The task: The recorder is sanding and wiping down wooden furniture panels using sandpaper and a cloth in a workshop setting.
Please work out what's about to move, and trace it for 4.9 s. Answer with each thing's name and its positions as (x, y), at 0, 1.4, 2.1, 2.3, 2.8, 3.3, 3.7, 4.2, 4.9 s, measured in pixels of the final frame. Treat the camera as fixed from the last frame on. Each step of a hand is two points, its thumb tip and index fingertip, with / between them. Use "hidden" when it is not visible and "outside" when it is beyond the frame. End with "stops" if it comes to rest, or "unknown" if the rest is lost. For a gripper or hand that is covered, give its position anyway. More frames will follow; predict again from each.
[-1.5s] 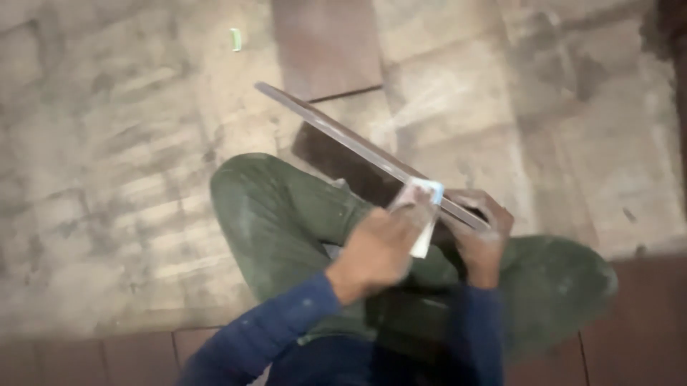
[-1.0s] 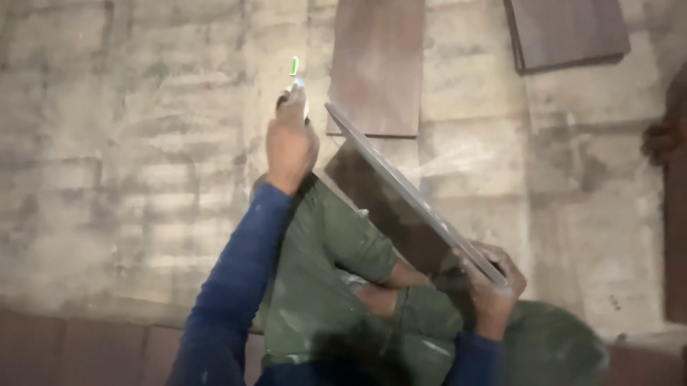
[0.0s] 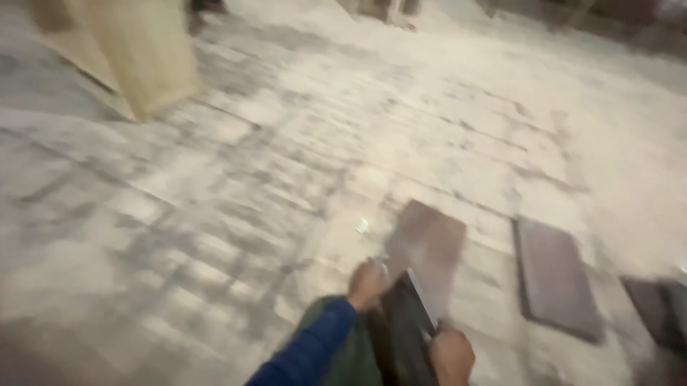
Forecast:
brown wooden door panel with grooves and hinge holes: (406, 332) outside outside outside outside outside outside outside outside
folded white and blue sandpaper: (378, 266) (408, 288) (505, 349) outside outside (478, 320) (479, 319) outside outside
left hand: (384, 274)/(384, 270) (406, 289)/(417, 274) (481, 377)/(522, 345) outside outside (473, 379)/(490, 334) (476, 375)/(494, 334) outside outside
right hand: (426, 333)/(443, 325) outside outside outside outside outside outside outside outside

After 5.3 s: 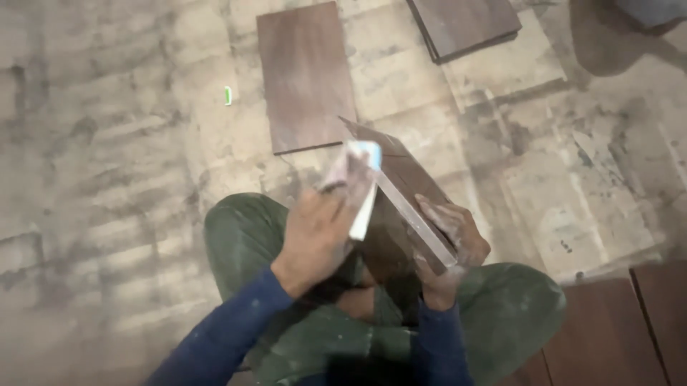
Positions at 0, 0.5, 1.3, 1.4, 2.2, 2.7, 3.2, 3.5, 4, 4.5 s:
brown wooden door panel with grooves and hinge holes: (406, 195) (394, 192) (389, 193) (390, 190) (386, 183) (387, 185) (385, 191) (392, 185) (439, 163) (478, 254)
folded white and blue sandpaper: (359, 180) (346, 159) (342, 153) (369, 199) (392, 208) (425, 245) (437, 271) (281, 115) (305, 147) (318, 154)
left hand: (370, 237)/(386, 190) (352, 215)/(360, 166) (340, 198)/(337, 148) (361, 228)/(362, 179) (385, 250)/(388, 205) (397, 277)/(409, 243) (405, 298)/(414, 262) (299, 163)/(291, 121) (306, 158)/(309, 136) (320, 160)/(323, 141)
right hand: (411, 223)/(427, 200) (404, 228)/(420, 201) (396, 210)/(413, 204) (398, 211)/(414, 204) (406, 205)/(417, 199) (412, 211)/(423, 204) (414, 229)/(421, 207) (404, 225)/(419, 197) (475, 193)/(500, 198) (669, 276)/(641, 266)

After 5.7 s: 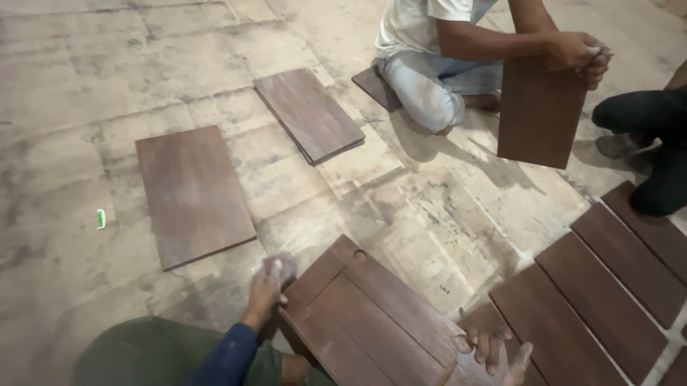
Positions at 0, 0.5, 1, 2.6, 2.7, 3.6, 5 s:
brown wooden door panel with grooves and hinge holes: (376, 327) (363, 313) (335, 345) (238, 372) (249, 372) (257, 369) (244, 369)
folded white and blue sandpaper: (279, 268) (277, 259) (241, 315) hidden hidden (190, 348) (268, 309)
left hand: (275, 263)/(282, 269) (283, 263)/(291, 260) (243, 311)/(260, 311) unknown

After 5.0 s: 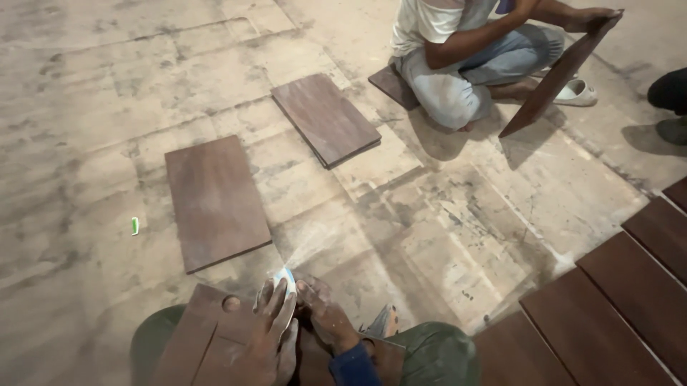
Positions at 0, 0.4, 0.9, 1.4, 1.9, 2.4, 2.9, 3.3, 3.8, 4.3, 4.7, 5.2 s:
brown wooden door panel with grooves and hinge holes: (263, 352) (262, 357) (262, 370) (291, 381) (295, 383) (299, 376) (288, 373) (288, 375) (282, 373) (289, 377) (288, 375) (295, 375)
folded white and blue sandpaper: (281, 295) (278, 296) (269, 297) (279, 313) (265, 319) (211, 353) (216, 315) (207, 321) (231, 298) (256, 297) (221, 314) (238, 332)
left hand: (291, 326)/(292, 294) (295, 323)/(293, 292) (289, 319)/(280, 287) (288, 347)/(275, 315) (281, 356)/(266, 322) (237, 378)/(216, 339) (229, 345)/(214, 310) (224, 351)/(202, 319) (246, 313)/(216, 291) (269, 323)/(249, 298) (240, 341)/(218, 316) (256, 361)/(238, 337)
right hand: (304, 297)/(295, 283) (307, 298)/(296, 285) (298, 309)/(288, 290) (346, 263)/(333, 266) (334, 269)/(324, 276) (324, 275)/(318, 282) (298, 303)/(313, 312) (295, 306)/(316, 316) (289, 305)/(306, 318) (295, 307)/(311, 318) (293, 308)/(312, 319) (299, 307)/(315, 316)

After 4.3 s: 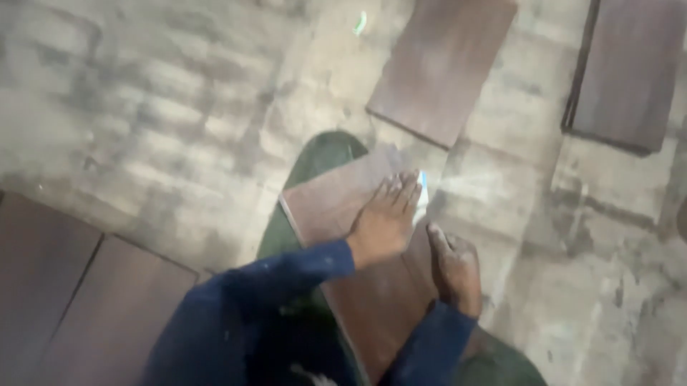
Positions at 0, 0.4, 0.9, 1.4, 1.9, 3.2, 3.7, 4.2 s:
folded white and blue sandpaper: (416, 195) (380, 181) (383, 211) (373, 234) (347, 202) (326, 244) (342, 258) (339, 207)
left hand: (408, 226)/(411, 190) (375, 216)/(377, 181) (377, 247)/(380, 216) (367, 255)/(366, 226) (335, 216)/(331, 178) (315, 274)/(319, 252) (315, 248)/(314, 240) (333, 227)/(329, 188)
right hand: (435, 233)/(435, 251) (433, 232)/(436, 253) (436, 235)/(439, 252) (444, 238)/(447, 256) (447, 241)/(449, 256) (448, 234)/(454, 257) (449, 236)/(452, 253) (447, 241)/(450, 250)

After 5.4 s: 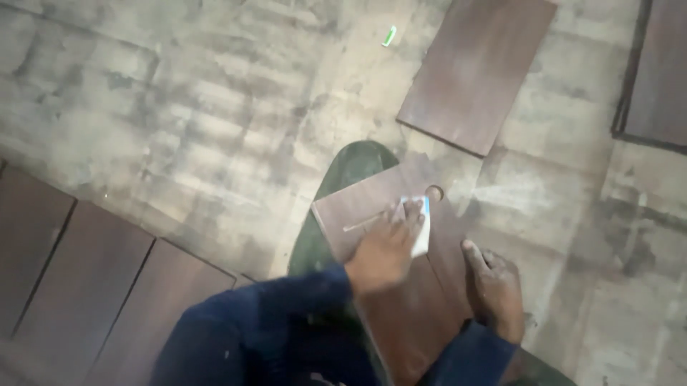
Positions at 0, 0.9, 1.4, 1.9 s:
folded white and blue sandpaper: (416, 222) (420, 163) (427, 216) (401, 232)
left hand: (410, 227)/(411, 183) (417, 205)/(425, 167) (408, 236)/(418, 198) (374, 216)/(370, 214)

